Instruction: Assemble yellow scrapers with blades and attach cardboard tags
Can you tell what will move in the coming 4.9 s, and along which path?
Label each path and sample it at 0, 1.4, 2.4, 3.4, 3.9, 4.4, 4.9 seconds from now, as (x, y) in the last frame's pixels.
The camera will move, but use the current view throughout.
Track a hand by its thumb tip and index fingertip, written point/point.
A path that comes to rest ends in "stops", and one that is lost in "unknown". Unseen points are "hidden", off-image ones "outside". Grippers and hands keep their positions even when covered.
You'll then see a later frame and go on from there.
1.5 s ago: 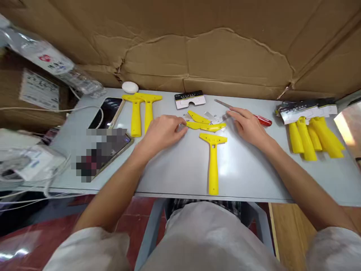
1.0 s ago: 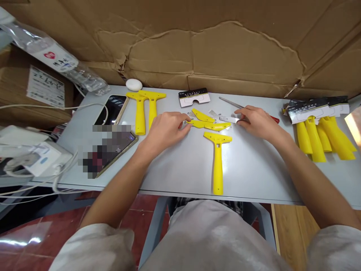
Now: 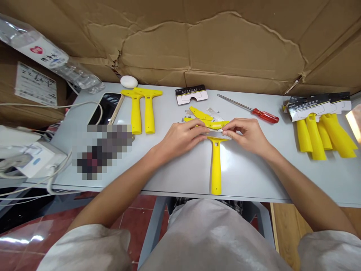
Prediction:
yellow scraper handle: (216, 160) (219, 161) (222, 160) stops
yellow blade cover plate: (218, 124) (218, 124) (218, 124) (218, 124) (220, 126) (226, 123) (218, 134)
left hand: (205, 136)/(207, 132) (205, 136)/(206, 137) (205, 137)/(205, 135) (205, 137)/(206, 136) (206, 137)/(207, 137) (206, 137)/(207, 137) (206, 138)/(202, 142)
right hand: (222, 132)/(222, 133) (227, 140)/(223, 142) (228, 139)/(225, 140) (229, 140)/(226, 141) (228, 127)/(223, 125) (238, 125)/(231, 122) (231, 135)/(224, 135)

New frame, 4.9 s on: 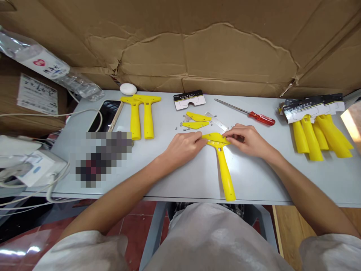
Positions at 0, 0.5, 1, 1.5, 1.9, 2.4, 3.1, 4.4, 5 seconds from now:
yellow blade cover plate: (215, 138) (224, 125) (246, 128) (239, 137) (238, 138) (232, 127) (216, 141) stops
left hand: (204, 142)/(200, 146) (204, 141)/(201, 145) (204, 142)/(203, 144) (205, 142)/(204, 143) (206, 143)/(205, 143) (206, 143)/(205, 143) (207, 142)/(205, 144) (206, 142)/(207, 135) (207, 144)/(209, 140)
right hand: (228, 138)/(222, 138) (235, 127)/(229, 127) (250, 114)/(250, 105) (236, 131)/(237, 127) (245, 146)/(245, 140) (244, 130)/(239, 131) (222, 145)/(219, 147) (225, 152)/(222, 151) (225, 146)/(222, 149)

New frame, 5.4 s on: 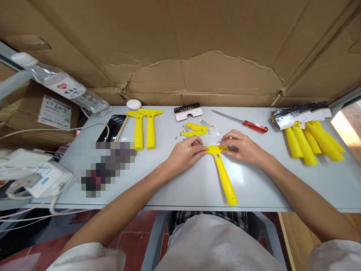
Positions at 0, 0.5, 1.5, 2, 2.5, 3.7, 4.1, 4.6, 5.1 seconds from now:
left hand: (204, 151)/(206, 150) (203, 150)/(206, 150) (196, 145)/(199, 141) (186, 138)/(187, 137) (182, 139)/(183, 140) (180, 136)/(182, 133) (180, 136)/(181, 132) (180, 135)/(179, 137) (179, 135)/(179, 136)
right hand: (223, 151)/(219, 149) (224, 150)/(222, 148) (224, 151)/(218, 146) (235, 134)/(232, 134) (232, 141)/(229, 137) (225, 148)/(221, 141) (227, 150)/(224, 145) (226, 151)/(225, 145) (224, 155)/(218, 145)

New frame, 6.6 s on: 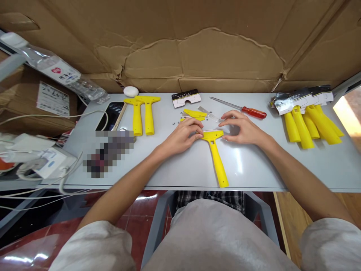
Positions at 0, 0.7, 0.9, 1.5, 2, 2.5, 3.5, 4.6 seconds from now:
yellow scraper handle: (217, 155) (217, 155) (216, 155) (216, 155) (214, 153) (213, 152) (213, 153) (204, 147)
left hand: (202, 134)/(202, 137) (202, 135)/(205, 135) (202, 140)/(204, 136) (201, 138)/(203, 135) (198, 131)/(200, 129) (201, 151)/(201, 145) (222, 146)/(212, 136) (205, 149)/(204, 134)
right hand: (223, 137)/(218, 128) (223, 137)/(218, 128) (223, 138)/(217, 129) (221, 139)/(215, 129) (221, 137)/(214, 126) (229, 121)/(226, 117) (242, 113)/(241, 107) (238, 114)/(238, 107)

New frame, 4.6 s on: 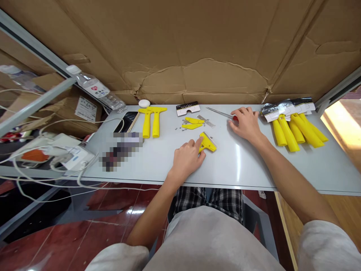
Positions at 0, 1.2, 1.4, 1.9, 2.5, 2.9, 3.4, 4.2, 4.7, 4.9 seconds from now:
yellow scraper handle: (200, 149) (201, 149) (201, 149) (200, 148) (201, 148) (201, 148) (187, 139) (191, 143) stops
metal scraper blade: (210, 139) (211, 142) (211, 143) (209, 141) (210, 142) (210, 142) (198, 119) (201, 120) stops
yellow blade cover plate: (208, 142) (208, 145) (208, 146) (206, 143) (208, 145) (208, 145) (197, 124) (200, 125) stops
left hand: (200, 151)/(201, 138) (198, 152)/(200, 140) (198, 152)/(201, 140) (196, 152)/(201, 140) (196, 153)/(202, 140) (196, 152)/(202, 141) (195, 140)/(190, 140) (203, 142)/(198, 141) stops
right hand: (230, 121)/(231, 116) (214, 139)/(204, 141) (213, 139)/(204, 142) (217, 136)/(210, 133) (211, 140)/(208, 143) (210, 141)/(207, 142) (211, 137)/(211, 140) (211, 126)/(211, 129) (209, 128)/(210, 131) (208, 129)/(209, 132)

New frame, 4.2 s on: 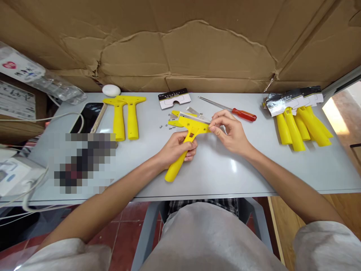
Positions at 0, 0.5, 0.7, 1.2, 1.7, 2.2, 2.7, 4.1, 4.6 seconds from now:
yellow scraper handle: (183, 149) (183, 149) (183, 149) (183, 150) (174, 143) stops
metal scraper blade: (195, 118) (195, 120) (194, 120) (193, 120) (180, 111) (178, 111) stops
yellow blade cover plate: (193, 125) (194, 127) (193, 126) (193, 127) (180, 118) stops
red-handled screwdriver: (232, 110) (232, 110) (232, 110) (232, 110) (233, 113) (248, 103) (246, 106) hidden hidden
left hand: (198, 147)/(192, 145) (198, 150)/(193, 148) (198, 150)/(193, 148) (198, 149)/(192, 147) (188, 139)/(179, 138) (187, 138)/(178, 137) stops
right hand: (209, 128)/(208, 129) (207, 131)/(206, 132) (206, 132)/(206, 133) (208, 127)/(209, 126) (239, 115)/(235, 110) (260, 99)/(279, 96) (255, 101)/(274, 98) unknown

